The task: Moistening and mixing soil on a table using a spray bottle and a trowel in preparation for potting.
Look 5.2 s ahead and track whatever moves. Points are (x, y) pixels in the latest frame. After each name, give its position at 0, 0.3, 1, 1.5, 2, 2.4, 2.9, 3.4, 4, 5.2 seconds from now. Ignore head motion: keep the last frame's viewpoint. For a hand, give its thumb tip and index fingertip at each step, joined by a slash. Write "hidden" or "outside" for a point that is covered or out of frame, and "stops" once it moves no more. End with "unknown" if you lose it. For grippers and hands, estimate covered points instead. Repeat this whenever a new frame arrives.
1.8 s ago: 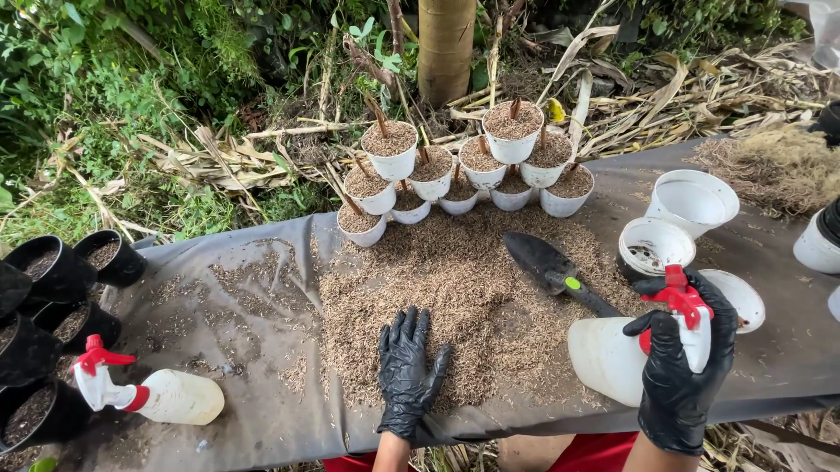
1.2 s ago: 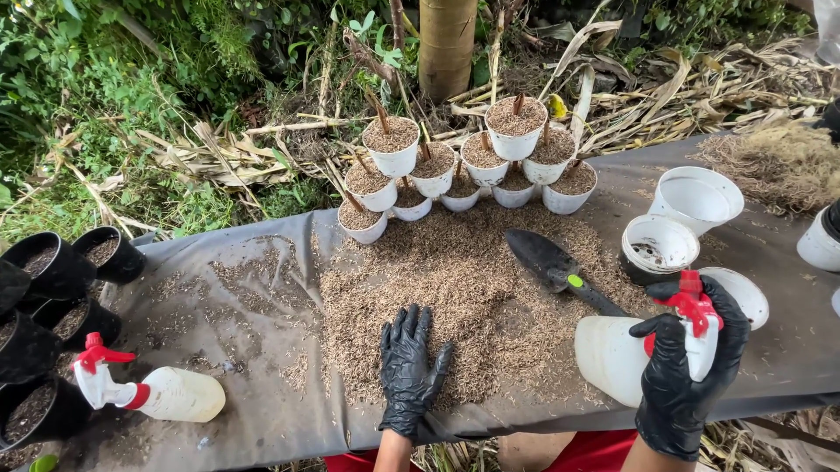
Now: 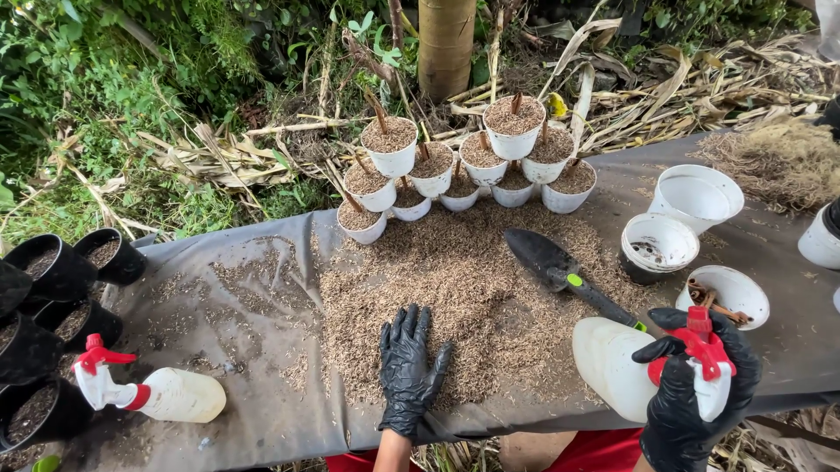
white spray bottle with red trigger: (643, 370) (640, 373) (609, 363) (608, 361) (608, 359) (608, 355) (615, 352) stops
right hand: (678, 354)/(714, 320) (679, 360)/(699, 331) (623, 366)/(620, 318) (622, 364)/(618, 317) (621, 358)/(621, 310) (621, 350)/(631, 301) (634, 345)/(648, 295) (634, 336)/(647, 291) (640, 329)/(651, 281) (645, 326)/(665, 285)

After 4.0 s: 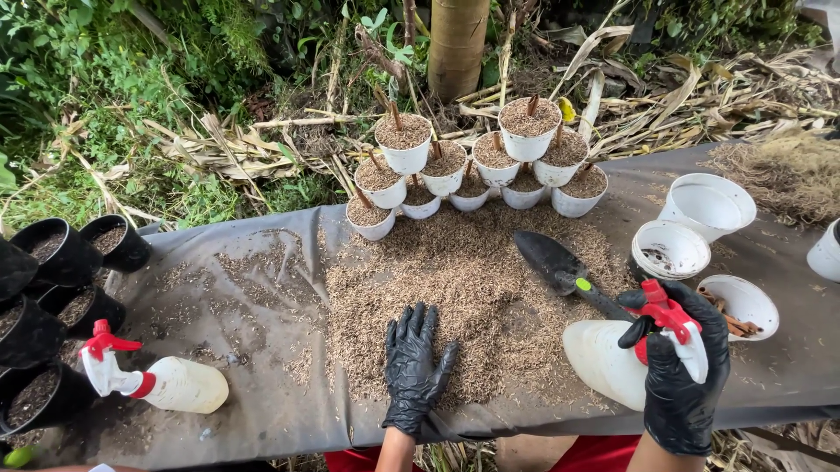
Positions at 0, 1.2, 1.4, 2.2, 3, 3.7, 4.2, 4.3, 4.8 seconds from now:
white spray bottle with red trigger: (633, 350) (631, 352) (646, 355) (640, 347) (610, 346) (592, 341) (590, 346) (592, 345) (618, 346)
left hand: (454, 343)/(433, 305) (454, 341)/(434, 304) (454, 343)/(433, 305) (453, 342)/(433, 305) (459, 337)/(454, 307) (440, 339)/(419, 303) stops
right hand: (658, 333)/(669, 286) (664, 330)/(684, 291) (687, 331)/(711, 295) (673, 324)/(696, 284) (623, 328)/(623, 281) (590, 328)/(590, 277) (586, 338)/(585, 283) (594, 336)/(590, 286) (632, 322)/(640, 276)

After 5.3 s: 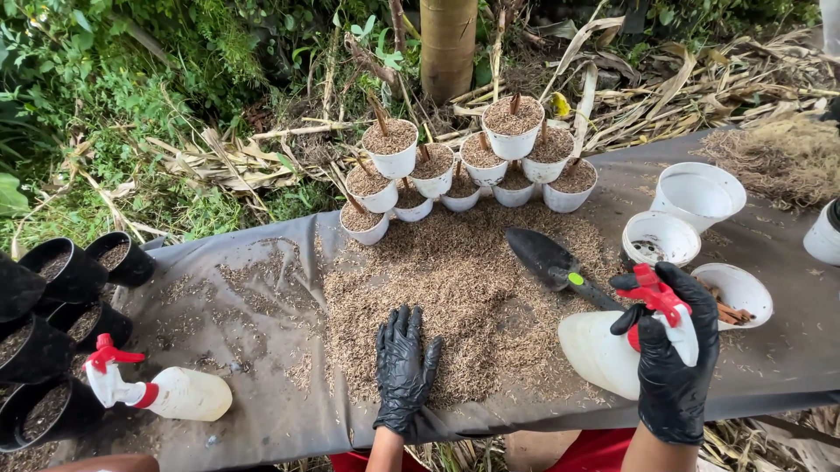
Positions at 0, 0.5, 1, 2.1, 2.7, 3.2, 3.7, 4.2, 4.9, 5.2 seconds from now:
white spray bottle with red trigger: (623, 340) (635, 342) (627, 340) (599, 334) (599, 334) (599, 334) (598, 335) stops
right hand: (650, 316)/(665, 269) (667, 308)/(690, 280) (652, 312)/(680, 280) (613, 313)/(630, 270) (612, 310)/(632, 268) (611, 313)/(631, 268) (611, 315)/(632, 269) (607, 316)/(625, 270) (604, 319)/(617, 276) (603, 318)/(615, 276)

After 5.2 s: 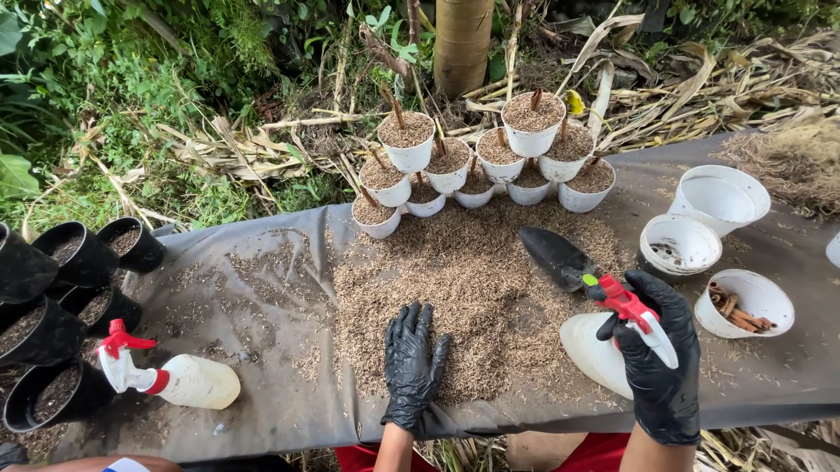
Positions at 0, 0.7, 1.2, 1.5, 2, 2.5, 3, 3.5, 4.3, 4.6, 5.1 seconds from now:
white spray bottle with red trigger: (612, 342) (609, 342) (607, 346) (600, 347) (592, 353) (587, 362) (590, 361) (598, 346) (616, 336) stops
right hand: (622, 321)/(635, 278) (617, 326)/(630, 280) (616, 339)/(625, 285) (603, 346)/(608, 290) (589, 357)/(588, 300) (571, 366)/(575, 319) (590, 370)/(577, 321) (606, 342)/(611, 288) (636, 318)/(645, 268) (636, 316)/(647, 264) (638, 310)/(650, 263)

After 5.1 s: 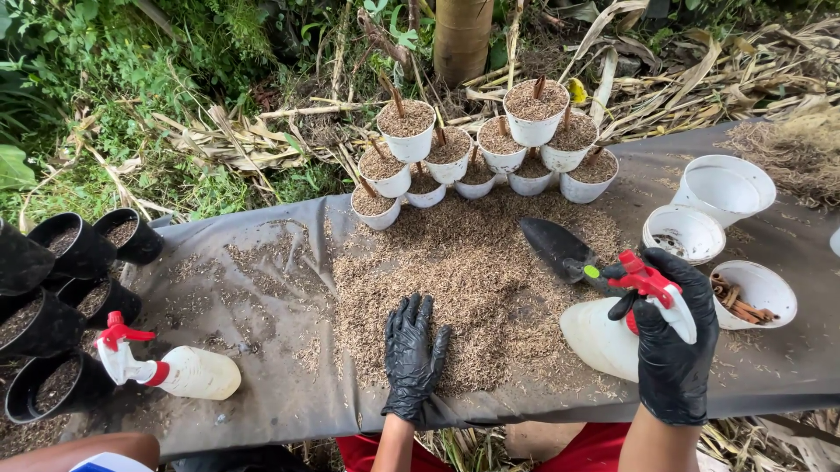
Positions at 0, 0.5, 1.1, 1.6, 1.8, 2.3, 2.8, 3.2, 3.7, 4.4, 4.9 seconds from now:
white spray bottle with red trigger: (622, 325) (636, 324) (643, 322) (649, 324) (646, 325) (638, 326) (616, 326) (609, 329) (602, 332) (617, 329) (641, 328)
right hand: (641, 301)/(654, 254) (666, 287)/(685, 253) (676, 283)/(701, 259) (690, 288)/(719, 267) (679, 290)/(707, 265) (667, 291)/(690, 265) (624, 301)/(647, 269) (616, 310)/(631, 269) (606, 321)/(620, 275) (627, 306)/(649, 268) (672, 297)/(695, 264)

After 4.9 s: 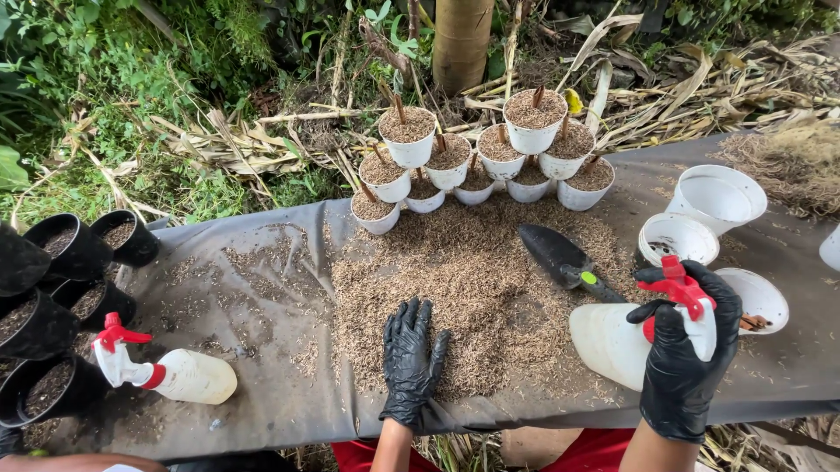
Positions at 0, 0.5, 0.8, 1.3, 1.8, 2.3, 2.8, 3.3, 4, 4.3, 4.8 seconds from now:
white spray bottle with red trigger: (638, 333) (640, 332) (638, 328) (629, 315) (604, 301) (601, 293) (615, 298) (604, 286) (612, 296) (610, 294) (596, 285)
left hand: (443, 332)/(426, 301) (444, 332)/(426, 300) (444, 332)/(427, 301) (444, 331)/(427, 299) (446, 325)/(425, 291) (447, 327)/(425, 289) (447, 328)/(430, 295) (458, 344)/(437, 307) (469, 354)/(444, 314) (468, 352)/(444, 312) (466, 348)/(443, 308)
right hand: (668, 302)/(690, 270) (673, 299)/(698, 271) (671, 296)/(696, 270) (659, 280)/(684, 257) (618, 273)/(638, 245) (616, 262)/(620, 250) (630, 265)/(640, 237) (616, 250)/(636, 220) (632, 259)/(648, 222) (631, 253)/(637, 226) (612, 243)/(625, 214)

